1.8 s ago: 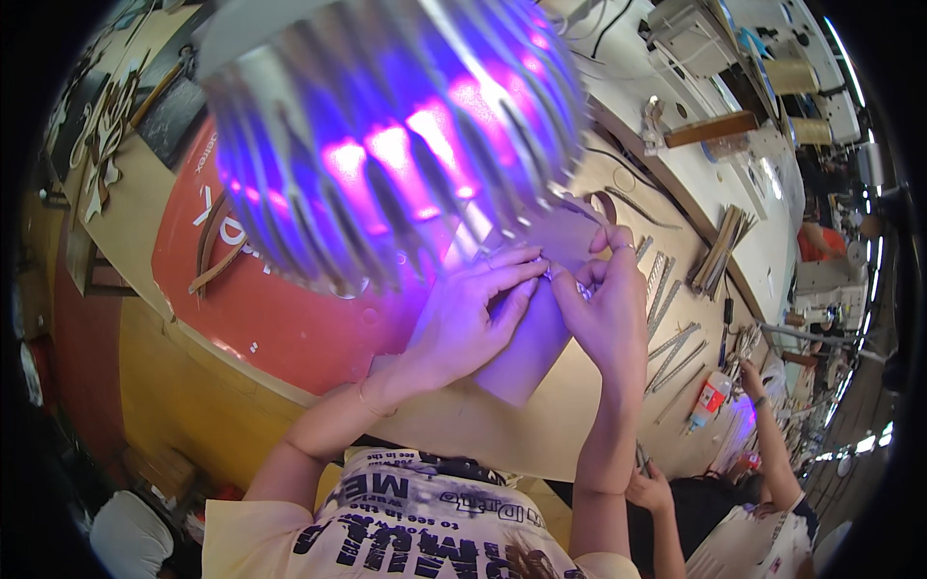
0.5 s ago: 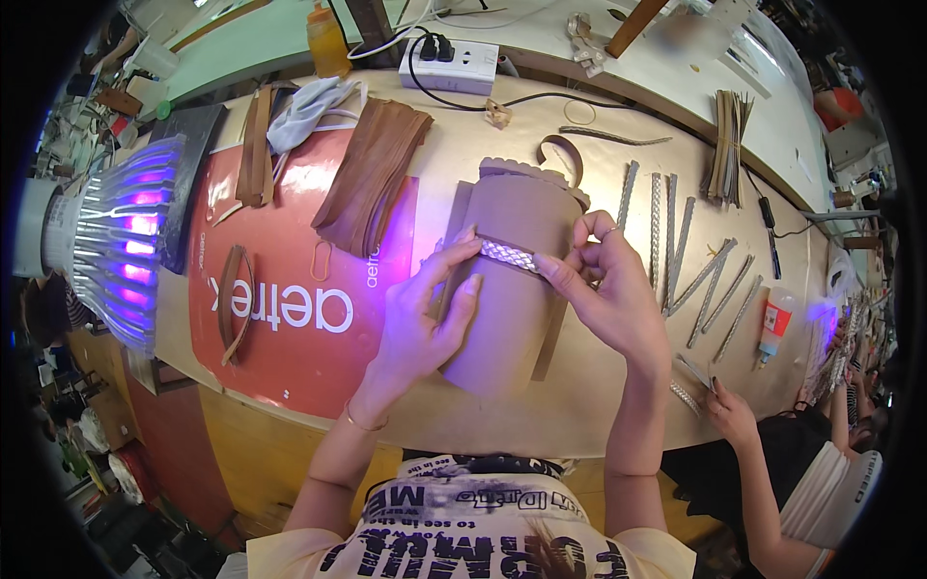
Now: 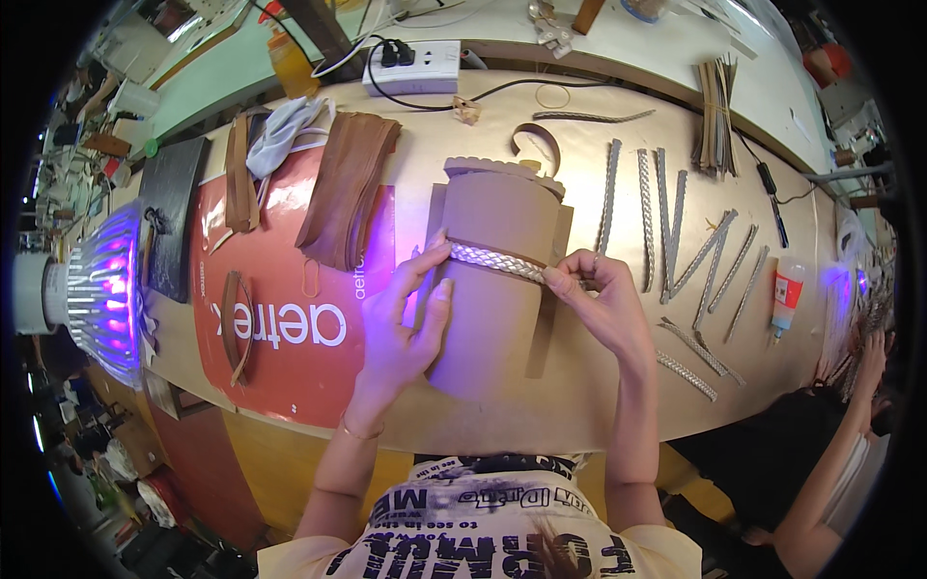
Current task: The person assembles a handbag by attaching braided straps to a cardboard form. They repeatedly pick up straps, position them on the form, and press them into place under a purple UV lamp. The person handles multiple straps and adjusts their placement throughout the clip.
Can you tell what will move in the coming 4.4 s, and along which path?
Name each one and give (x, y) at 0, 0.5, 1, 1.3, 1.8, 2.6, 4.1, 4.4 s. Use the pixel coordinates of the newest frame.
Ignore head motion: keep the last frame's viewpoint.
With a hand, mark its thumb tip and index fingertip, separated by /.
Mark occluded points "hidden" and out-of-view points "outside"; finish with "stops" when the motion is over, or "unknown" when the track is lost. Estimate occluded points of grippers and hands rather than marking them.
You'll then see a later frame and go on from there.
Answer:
silver braided strap: (498, 262) (488, 263) (476, 295) (485, 295) stops
brown leather strip: (498, 253) (490, 255) (477, 287) (486, 287) stops
left hand: (443, 284)/(442, 249) (428, 286)/(432, 248) (478, 358)/(477, 318) (504, 375)/(495, 316) (513, 367)/(502, 311) (522, 392)/(506, 317) (505, 380)/(473, 287) (503, 376)/(470, 286)
right hand: (542, 272)/(553, 285) (531, 270)/(535, 290) (509, 302)/(520, 322) (515, 298)/(526, 319) (519, 289)/(538, 300) (531, 291)/(546, 309) (496, 294)/(508, 299) (505, 297)/(511, 303)

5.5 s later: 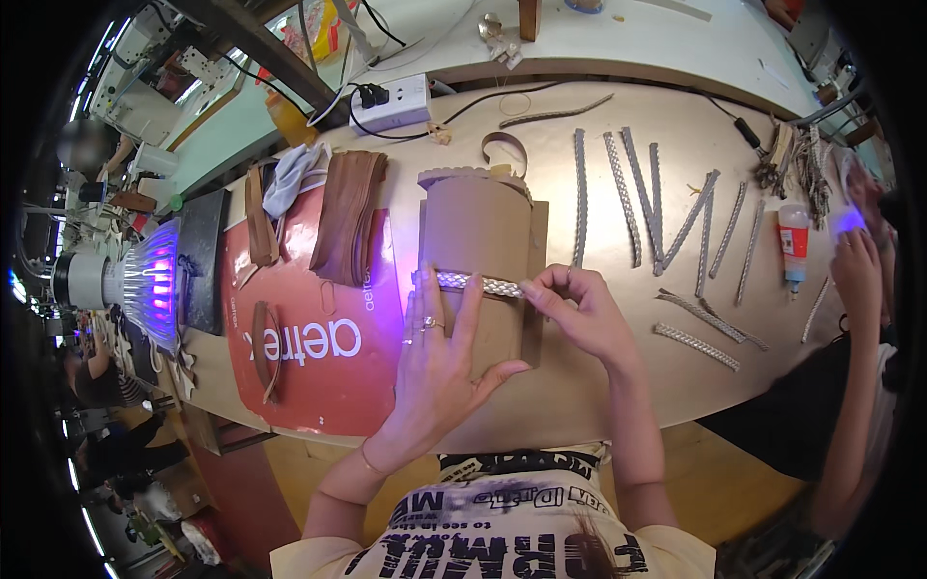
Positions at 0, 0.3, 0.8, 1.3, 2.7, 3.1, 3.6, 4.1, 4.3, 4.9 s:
silver braided strap: (481, 285) (483, 283) (477, 286) (474, 284) (406, 365) (298, 333) (314, 354) (299, 349) (294, 347) (282, 342)
brown leather strip: (481, 279) (483, 277) (477, 281) (476, 277) (408, 370) (298, 337) (317, 357) (272, 344) (267, 325) (283, 341)
right hand: (523, 286)/(527, 299) (521, 287)/(524, 300) (513, 289)/(516, 302) (507, 286)/(512, 305) (478, 350)/(490, 338) (477, 339)/(481, 323) (516, 313)/(515, 292) (549, 291)/(548, 281) (559, 286)/(557, 274) (523, 267)/(524, 256)

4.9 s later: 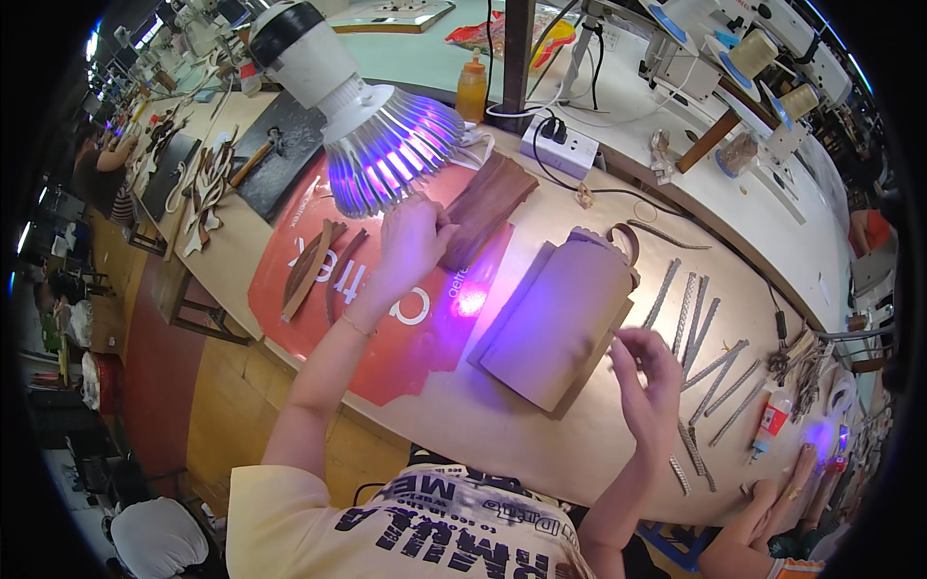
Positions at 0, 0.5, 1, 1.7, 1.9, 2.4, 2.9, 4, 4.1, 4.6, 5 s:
brown leather strip: hidden (492, 194) (549, 299) (573, 333) (569, 321) (568, 322) (568, 314) stops
silver braided strap: (660, 295) (660, 295) (660, 295) (660, 295) (660, 295) (660, 295) (652, 310) (590, 320) (577, 299) (491, 258) (543, 178)
left hand: (455, 228)/(438, 223) (484, 177)/(492, 180) (529, 267)/(552, 275) (530, 293)/(527, 289) (517, 283)/(519, 283) (506, 281)/(510, 266) (503, 274)/(505, 253) (546, 254)/(541, 219) (525, 243)/(521, 207) (425, 220)/(417, 183) (450, 231)/(497, 217)
right hand: (616, 340)/(616, 333) (497, 177)/(500, 170) (577, 311)/(567, 284) (630, 392)/(633, 374) (672, 430)/(679, 421) (677, 403)/(686, 396) (652, 291)/(669, 286) (608, 330)/(591, 303) (594, 313)/(581, 288) (494, 244)/(489, 233) (577, 174)/(579, 162)

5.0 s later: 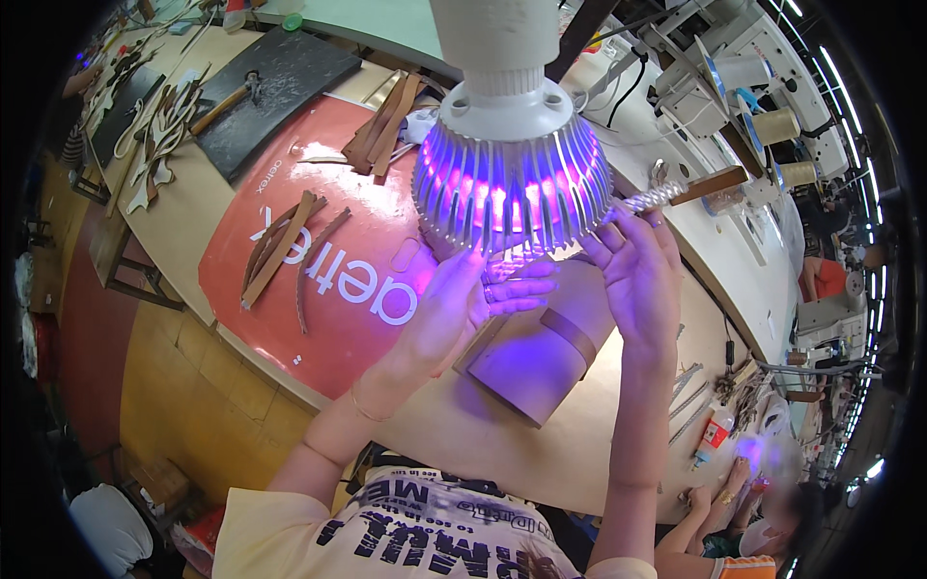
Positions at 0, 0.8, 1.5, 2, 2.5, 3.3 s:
brown leather strip: (568, 331) (568, 331) (550, 329) stops
silver braided strap: (608, 216) (622, 336) (574, 332) (567, 326) stops
left hand: (484, 242)/(523, 229) (552, 304)/(557, 279) (543, 320)/(551, 307) (537, 318)/(540, 293) (538, 317)/(541, 294) (533, 305)/(534, 283)
right hand: (623, 210)/(622, 195) (615, 335)/(619, 329) (573, 330)/(572, 341) (566, 327)/(566, 336) stops

